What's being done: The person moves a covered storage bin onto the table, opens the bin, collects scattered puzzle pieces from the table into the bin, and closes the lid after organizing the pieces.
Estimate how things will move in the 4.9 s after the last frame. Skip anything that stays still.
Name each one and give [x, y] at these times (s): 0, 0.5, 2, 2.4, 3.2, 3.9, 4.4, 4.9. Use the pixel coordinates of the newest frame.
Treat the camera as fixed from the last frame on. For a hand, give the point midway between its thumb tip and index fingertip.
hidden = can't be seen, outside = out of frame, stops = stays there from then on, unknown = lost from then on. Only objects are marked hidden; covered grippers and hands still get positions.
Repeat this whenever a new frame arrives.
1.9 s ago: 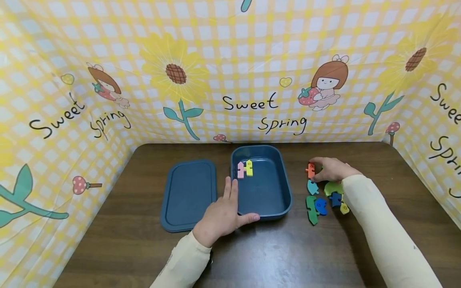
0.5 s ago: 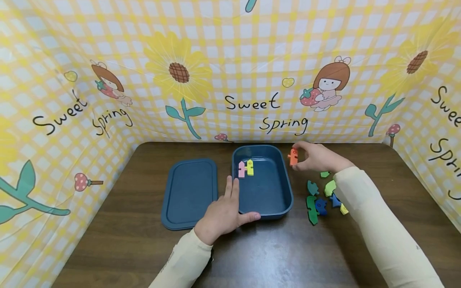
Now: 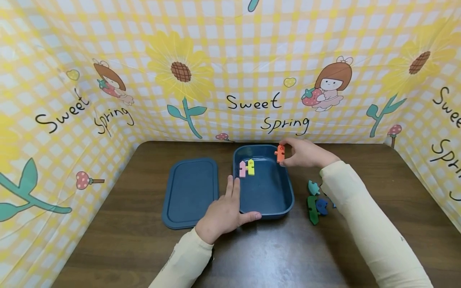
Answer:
orange puzzle piece: [281, 154] [266, 154] [257, 162] [258, 163] [262, 167] stops
right hand: [271, 154] [257, 155] [248, 164] [249, 164] [250, 140] [303, 152] [312, 180] [306, 182]

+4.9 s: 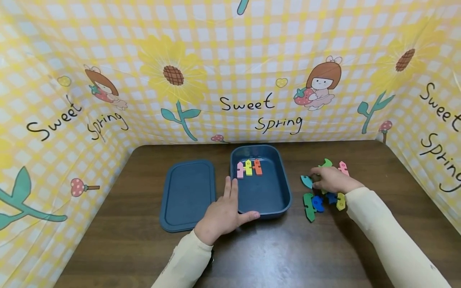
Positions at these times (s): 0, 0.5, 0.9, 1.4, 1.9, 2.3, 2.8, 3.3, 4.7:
yellow puzzle piece: [341, 202] [341, 202] [341, 202] [341, 202] [341, 200] [342, 199] [327, 185] [299, 169] [266, 158]
right hand: [302, 181] [301, 181] [314, 177] [327, 190] [332, 203] [331, 202] [318, 186] [290, 172] [258, 161]

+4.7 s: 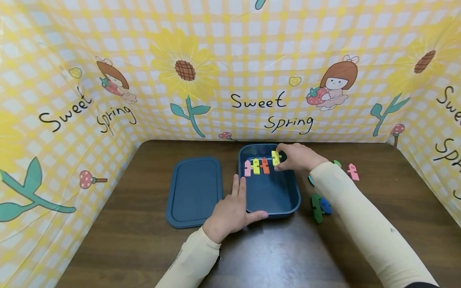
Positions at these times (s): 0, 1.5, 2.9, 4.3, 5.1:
teal puzzle piece: [311, 180] [311, 180] [313, 181] [303, 168] [280, 169]
right hand: [267, 160] [291, 155] [308, 184] [297, 171] [274, 171]

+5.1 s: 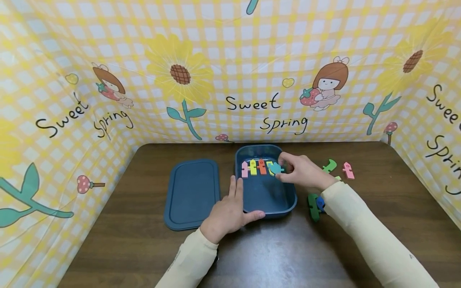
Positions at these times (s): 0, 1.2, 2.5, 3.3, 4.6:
teal puzzle piece: [275, 169] [256, 177] [254, 178] [253, 186] [253, 186]
right hand: [270, 171] [249, 180] [247, 181] [259, 171] [314, 196]

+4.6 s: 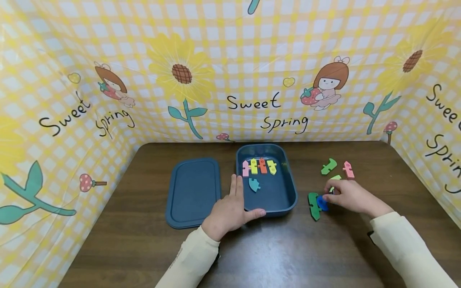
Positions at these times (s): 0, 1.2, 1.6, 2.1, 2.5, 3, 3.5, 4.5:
rounded blue puzzle piece: [322, 203] [322, 201] [323, 201] [326, 202] [325, 201] [322, 194] [312, 187] [284, 179]
right hand: [314, 195] [310, 203] [312, 203] [316, 203] [315, 202] [314, 197] [303, 190] [276, 183]

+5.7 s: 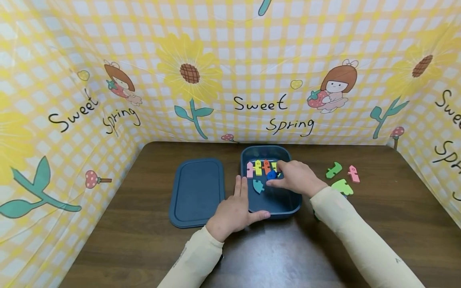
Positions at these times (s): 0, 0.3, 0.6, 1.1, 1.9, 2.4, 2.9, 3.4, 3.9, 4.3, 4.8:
rounded blue puzzle piece: [272, 175] [271, 175] [269, 173] [268, 174] [274, 185] stops
angular blue puzzle piece: [342, 199] [342, 199] [342, 199] [342, 199] [342, 199] [342, 199] [342, 202] [342, 202] [343, 203] [340, 197] [331, 191]
right hand: [264, 177] [262, 176] [261, 173] [260, 172] [309, 171] [333, 199] [332, 205] [334, 203] [335, 205] [331, 200] [322, 193]

